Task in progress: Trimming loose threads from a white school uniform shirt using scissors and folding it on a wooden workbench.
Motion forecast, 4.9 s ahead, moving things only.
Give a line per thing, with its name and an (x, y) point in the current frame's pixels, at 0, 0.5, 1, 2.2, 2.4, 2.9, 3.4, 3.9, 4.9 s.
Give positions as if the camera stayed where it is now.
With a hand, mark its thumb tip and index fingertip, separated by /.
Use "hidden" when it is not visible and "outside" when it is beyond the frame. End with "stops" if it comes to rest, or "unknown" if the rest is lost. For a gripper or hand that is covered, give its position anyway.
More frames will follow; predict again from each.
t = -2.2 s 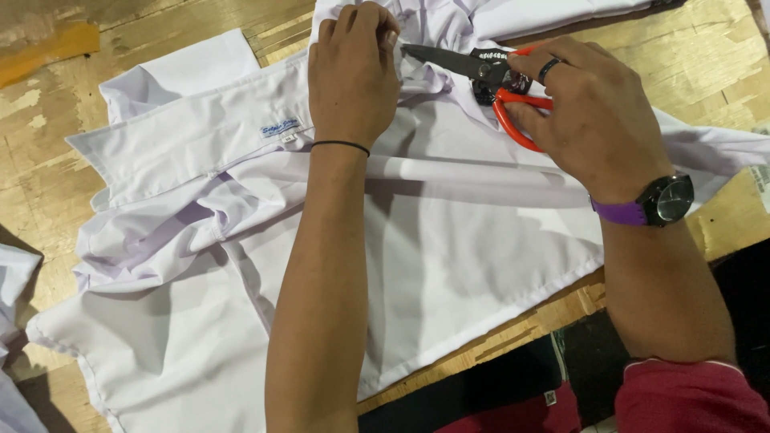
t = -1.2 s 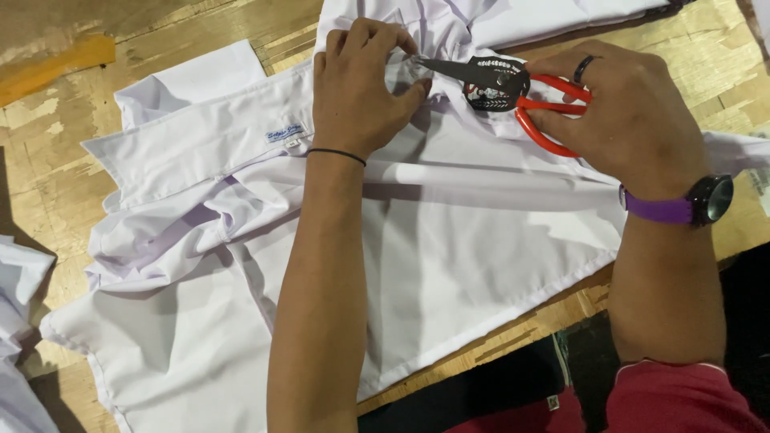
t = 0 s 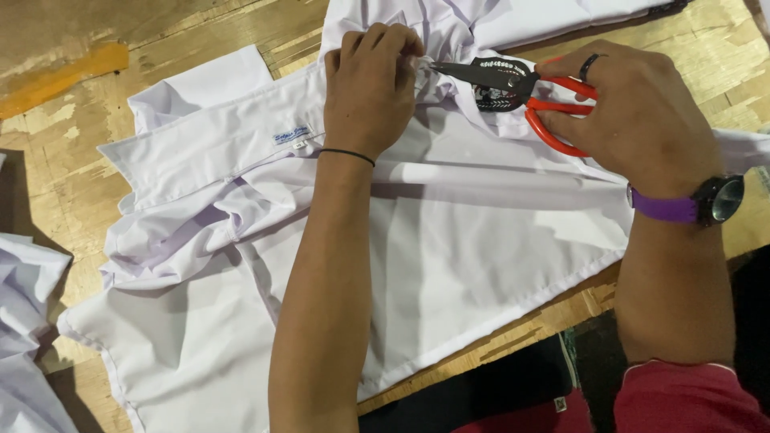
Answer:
red-handled scissors: (523, 85) (521, 85) (527, 77) (596, 21) (600, 21) (594, 25) stops
white school uniform shirt: (411, 223) (411, 224) (414, 223) (355, 237) (358, 231) (348, 221) (327, 216) (340, 277) (326, 332)
left hand: (401, 68)/(416, 60) (404, 69)/(420, 65) (391, 52)/(408, 46) (373, 54)/(324, 81) (361, 108)/(319, 111) (303, 2)/(305, 4) outside/(55, 56) (144, 396)/(136, 384) outside
right hand: (549, 113)/(557, 91) (536, 115)/(553, 86) (547, 105)/(548, 57) (609, 45)/(617, 6) (614, 42)/(613, 6) (498, 113)/(501, 71) (488, 143)/(504, 90) (522, 216)/(495, 174) (583, 363)/(543, 347)

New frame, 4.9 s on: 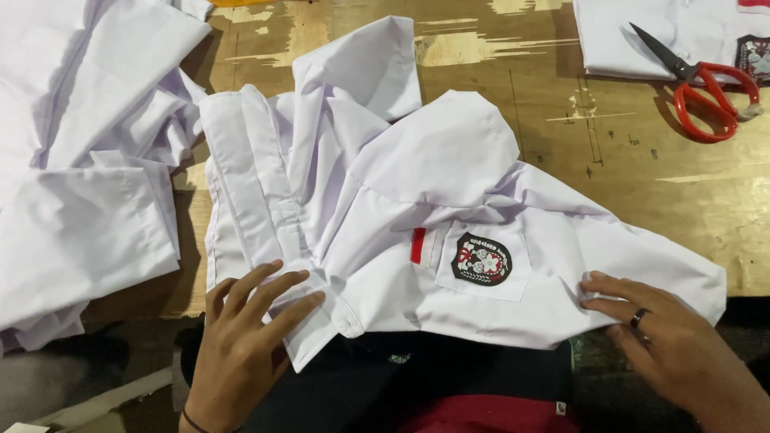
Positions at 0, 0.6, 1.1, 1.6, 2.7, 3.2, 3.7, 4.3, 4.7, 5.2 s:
white school uniform shirt: (415, 223) (405, 224) (403, 186) (412, 138) (396, 152) (374, 150) (369, 174) (359, 214) (359, 214) (387, 218)
left hand: (308, 324)/(318, 295) (258, 283)/(294, 276) (246, 183)/(258, 176) (275, 27)/outside (313, 82)/(288, 43) (264, 26)/(257, 14) unknown
right hand: (614, 327)/(582, 302) (582, 342)/(569, 310) (534, 316)/(534, 277) (499, 266)/(514, 205) (524, 85)/(529, 74) (531, 58)/(538, 51) (557, 129)/(555, 117) (376, 315)/(373, 313) (413, 416)/(412, 410) (554, 357)/(562, 325)

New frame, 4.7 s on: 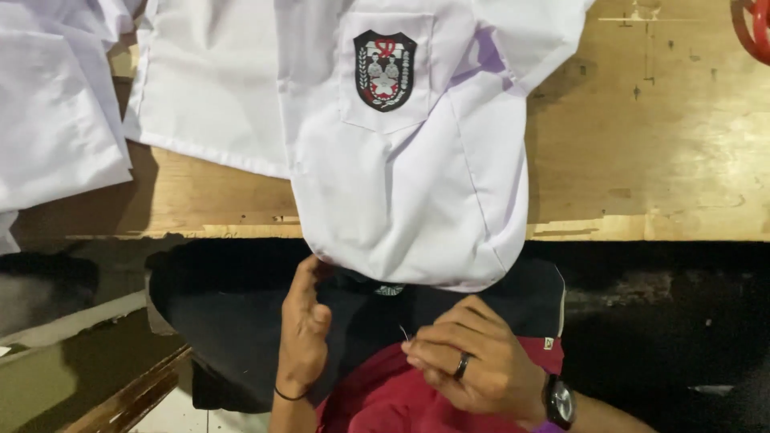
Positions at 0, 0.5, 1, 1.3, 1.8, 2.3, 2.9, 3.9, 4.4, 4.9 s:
white school uniform shirt: (373, 120) (397, 124) (399, 123) (395, 122) (387, 118) (385, 118) (375, 102) (369, 100) (387, 107) (373, 105)
left hand: (323, 303)/(328, 252) (363, 291)/(359, 288) (336, 288)/(337, 274) (335, 288)/(337, 266) (346, 293)/(350, 282) (376, 312)/(366, 323) (332, 305)/(313, 296) (348, 305)/(333, 295) (380, 295)/(332, 245) (342, 323)/(330, 280)
right hand: (412, 352)/(411, 346) (554, 294)/(568, 263) (482, 302)/(484, 265) (529, 284)/(535, 291) (504, 272)/(511, 276) (499, 314)/(489, 263) (671, 271)/(575, 294) (579, 270)/(588, 305) (590, 162)/(580, 145) outside

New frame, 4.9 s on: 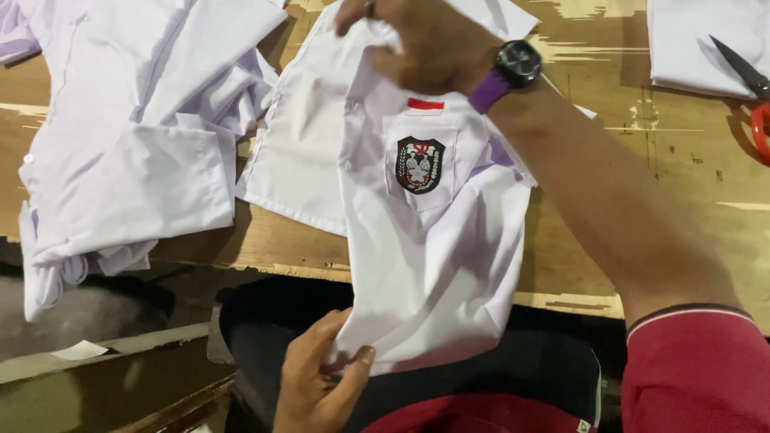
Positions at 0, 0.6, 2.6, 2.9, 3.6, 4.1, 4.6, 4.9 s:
white school uniform shirt: (397, 192) (415, 178) (432, 113) (461, 143) (462, 147) (465, 138) (476, 148) (464, 155)
left hand: (369, 348)/(364, 312) (231, 224)/(231, 210) (293, 199)/(289, 189) (299, 240)/(311, 238) (371, 175)/(369, 166) (453, 144)/(443, 91) (448, 213)/(451, 175) (418, 265)/(413, 235)
right hand: (374, 50)/(340, 33) (547, 178)/(525, 152) (682, 166)/(698, 161) (626, 234)/(616, 221) (606, 216)/(606, 201) (548, 189)/(585, 136) (566, 207)/(565, 182) (550, 269)/(552, 231)

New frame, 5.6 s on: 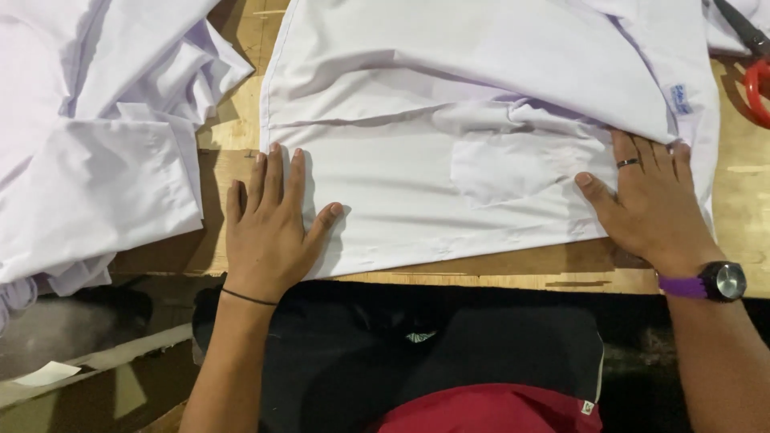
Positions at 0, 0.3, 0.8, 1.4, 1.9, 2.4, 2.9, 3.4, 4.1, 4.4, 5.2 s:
red-handled scissors: (759, 51) (759, 51) (759, 51) (759, 51) (759, 51) outside outside stops
white school uniform shirt: (481, 126) (482, 128) (485, 126) (485, 126) (493, 110) (487, 111) (494, 102) (483, 109) (486, 107) (479, 106) (491, 128)
left hand: (338, 207)/(298, 151) (337, 216)/(303, 159) (412, 340)/(410, 308) (436, 330)/(427, 322) (521, 115)/(516, 101) (520, 134)/(515, 115) (509, 114)/(523, 106) (514, 112)/(518, 111) (513, 113)/(516, 115) (520, 130)/(523, 110) unknown
right hand: (580, 178)/(621, 131) (588, 170)/(642, 131) (497, 229)/(500, 172) (541, 243)/(529, 198) (752, 79)/(756, 60) outside outside (607, 109)/(601, 96) (615, 95)/(638, 76) (586, 113)/(592, 104) outside

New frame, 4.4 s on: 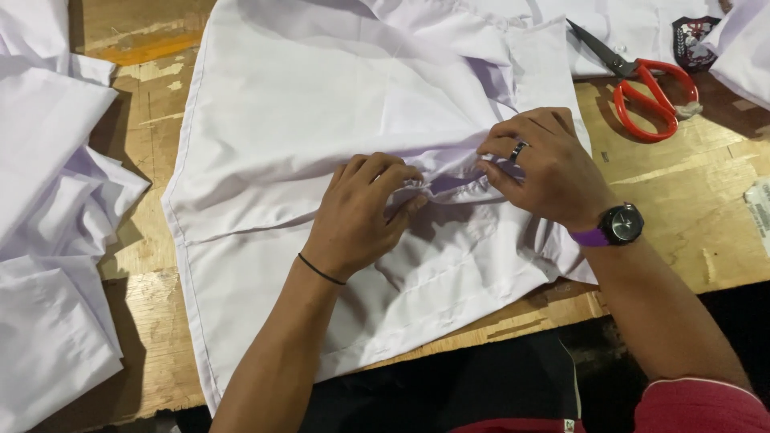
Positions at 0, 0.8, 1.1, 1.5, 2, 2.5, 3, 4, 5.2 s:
white school uniform shirt: (385, 168) (406, 179) (395, 176) (395, 187) (386, 190) (391, 190) (393, 186) (410, 180) (377, 209)
right hand: (481, 163)/(484, 155) (512, 6)/(503, 1) (466, 7)/(464, 0) (503, 87)/(511, 82) (488, 133)/(480, 129) (554, 100)/(555, 86) (579, 96)/(591, 94) (612, 83)/(616, 85) (457, 261)/(477, 211)

